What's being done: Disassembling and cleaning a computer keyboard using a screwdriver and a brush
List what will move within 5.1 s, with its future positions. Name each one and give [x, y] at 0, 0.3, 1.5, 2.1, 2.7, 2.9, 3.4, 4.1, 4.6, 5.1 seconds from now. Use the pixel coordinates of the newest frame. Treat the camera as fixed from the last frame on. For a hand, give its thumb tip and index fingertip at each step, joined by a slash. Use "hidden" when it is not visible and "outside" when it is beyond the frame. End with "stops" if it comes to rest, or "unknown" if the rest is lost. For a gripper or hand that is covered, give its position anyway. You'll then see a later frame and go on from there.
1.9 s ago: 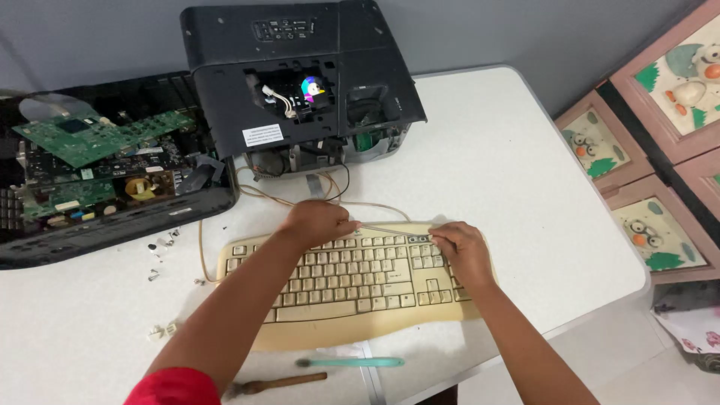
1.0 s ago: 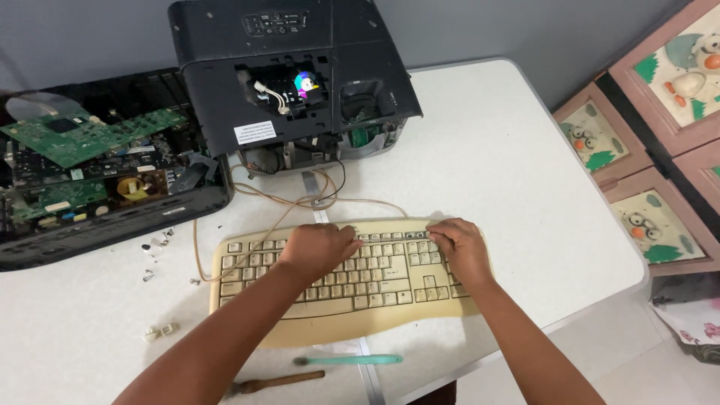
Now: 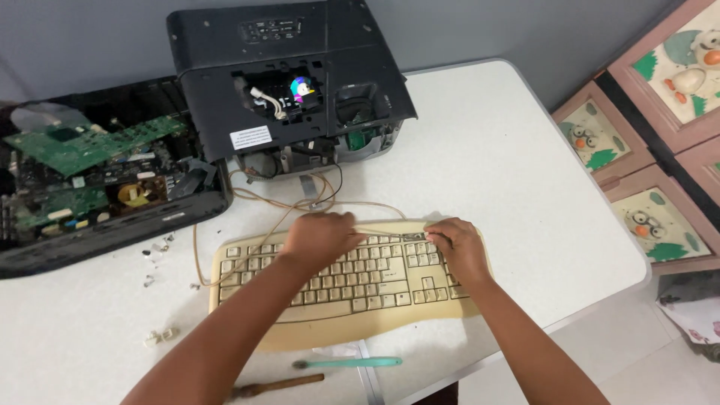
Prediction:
red-handled screwdriver: [364, 231] [363, 232] [364, 234] [370, 236] [360, 246] [360, 247] [369, 247] [311, 273] stops
cream keycap: hidden hidden hidden hidden [429, 229] [430, 228] [444, 223] [337, 351] [247, 391] [160, 364]
left hand: [359, 240]/[341, 233] [353, 240]/[334, 236] [355, 241]/[336, 240] [370, 248]/[353, 240] [351, 253]/[330, 254] [351, 251]/[329, 255] [363, 255]/[341, 256] [302, 311]/[289, 298] [255, 389]/[254, 388] [162, 375]/[160, 357]
right hand: [427, 237]/[425, 230] [428, 239]/[426, 232] [427, 237]/[425, 229] [428, 239]/[426, 231] [430, 237]/[426, 229] [429, 238]/[426, 230] [446, 224]/[444, 216] [347, 356]/[343, 345] [256, 399]/[252, 377] [288, 400]/[283, 382]

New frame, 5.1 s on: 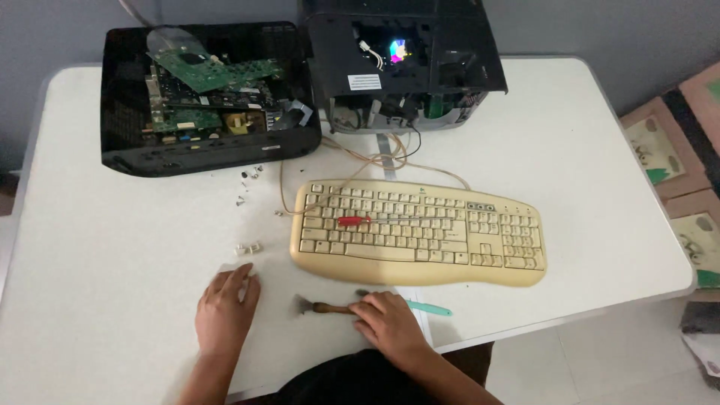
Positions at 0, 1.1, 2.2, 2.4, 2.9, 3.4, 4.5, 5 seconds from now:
wooden-handled brush: [334, 308] [483, 255] [511, 206] [525, 196] [507, 196] [494, 195] [532, 204] [519, 209]
left hand: [251, 282]/[249, 267] [374, 285]/[363, 248] [344, 255]/[326, 226] stops
right hand: [353, 323]/[352, 306] [515, 260]/[503, 264] [534, 195]/[524, 194] [553, 183]/[540, 192] [518, 184]/[511, 196] [492, 190]/[498, 194] [555, 193]/[543, 200] [520, 209]/[518, 211]

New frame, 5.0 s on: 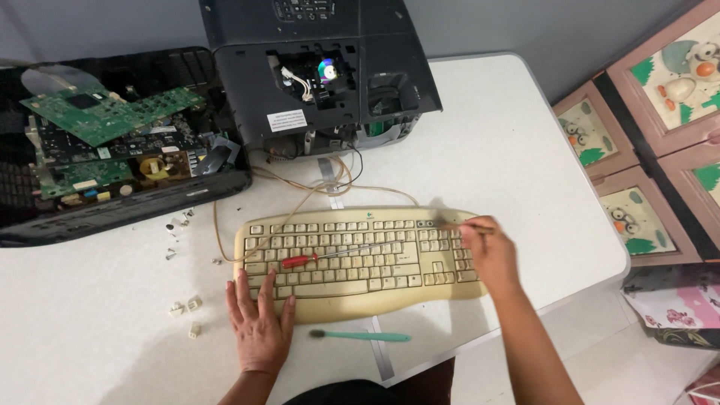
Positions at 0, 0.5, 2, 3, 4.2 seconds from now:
wooden-handled brush: [464, 227] [460, 222] [506, 230] [493, 246] [484, 225]
left hand: [292, 301]/[269, 274] [293, 300]/[270, 273] [288, 299]/[264, 272] [299, 296]/[283, 266] [296, 288]/[278, 258]
right hand: [465, 229]/[463, 229] [469, 217]/[468, 221] [528, 237]/[513, 233] [505, 251]/[497, 248] [504, 216]/[504, 224]

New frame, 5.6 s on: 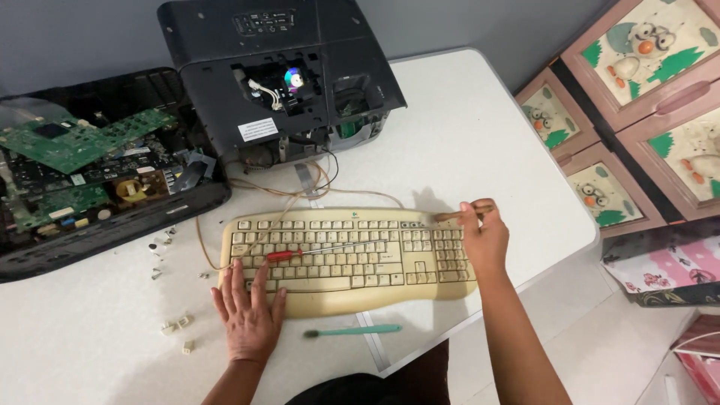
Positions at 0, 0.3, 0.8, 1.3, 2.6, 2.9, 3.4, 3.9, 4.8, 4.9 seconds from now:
wooden-handled brush: [459, 214] [432, 214] [431, 224] [455, 219] [440, 221] [440, 222] [440, 214] [446, 231] [448, 221] [439, 219]
left hand: [283, 293]/[264, 266] [283, 292]/[264, 266] [284, 293]/[264, 265] [284, 292]/[264, 265] [282, 291]/[263, 266] [282, 291]/[263, 265] [283, 290]/[262, 265] [290, 310]/[294, 298] [300, 339]/[284, 308] [300, 338]/[284, 308]
right hand: [465, 203]/[469, 210] [439, 207]/[441, 212] [435, 217]/[433, 224] [454, 213]/[457, 220] [454, 211]/[446, 217] [457, 211]/[447, 224] [460, 208]/[451, 213] [452, 232]/[449, 231] [457, 212]/[464, 211] [443, 211]/[448, 205]

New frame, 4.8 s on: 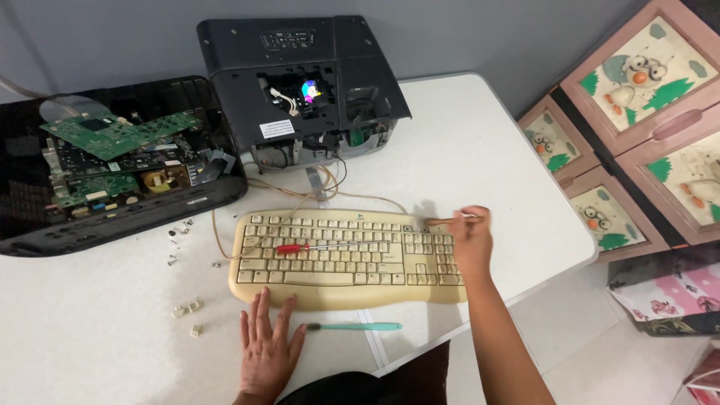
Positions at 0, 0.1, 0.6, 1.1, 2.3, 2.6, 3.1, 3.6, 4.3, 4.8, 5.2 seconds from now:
red-handled screwdriver: [324, 246] [324, 246] [324, 246] [324, 246] [324, 246] [324, 246] [324, 246] [324, 246] [488, 207] [472, 212] [462, 211]
wooden-handled brush: [448, 220] [440, 219] [428, 220] [450, 224] [443, 226] [449, 223] [309, 347] [291, 347] stops
left hand: [305, 328]/[291, 297] [305, 327]/[291, 297] [306, 327]/[292, 297] [305, 328]/[291, 298] [305, 328]/[291, 298] [304, 328]/[290, 298] [289, 349]/[289, 335] [277, 358]/[267, 334] unknown
right hand: [456, 212]/[464, 212] [444, 212]/[449, 207] [432, 216]/[430, 217] [457, 216]/[458, 222] [453, 213]/[451, 223] [461, 219]/[457, 223] [328, 353]/[320, 344] [352, 286]/[344, 274] [492, 202]/[504, 201] [478, 208]/[489, 211] [460, 208]/[469, 206]

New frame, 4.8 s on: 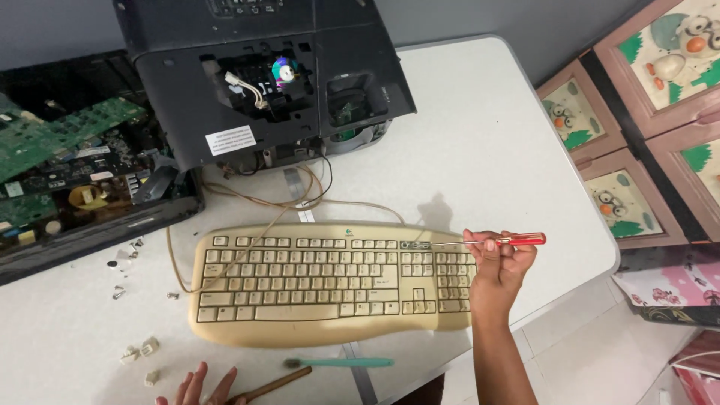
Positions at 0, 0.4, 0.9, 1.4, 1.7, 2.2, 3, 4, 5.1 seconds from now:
red-handled screwdriver: [484, 241] [471, 243] [494, 239] [491, 243] [493, 245] [423, 301] [326, 371] [341, 366] [341, 366]
teal toothbrush: [339, 362] [339, 362] [339, 362] [339, 362] [339, 362] [339, 362] [339, 362] [346, 357] outside
cream keycap: [130, 354] [130, 354] [130, 354] [130, 354] [130, 354] [130, 354] [130, 354] [129, 358] [282, 396]
left hand: [246, 395]/[231, 371] [245, 396]/[231, 371] [245, 397]/[231, 372] [245, 398]/[231, 373] [241, 394]/[231, 373] [241, 403]/[232, 382] [162, 395]/[136, 376] [131, 373]/[123, 356] outside/[282, 388]
right hand: [492, 242]/[505, 245] [470, 243]/[482, 241] [504, 239]/[513, 240] [501, 243]/[515, 242] [505, 243]/[520, 242] [445, 303]/[446, 296] [364, 377]/[359, 362] [368, 370]/[359, 351] outside

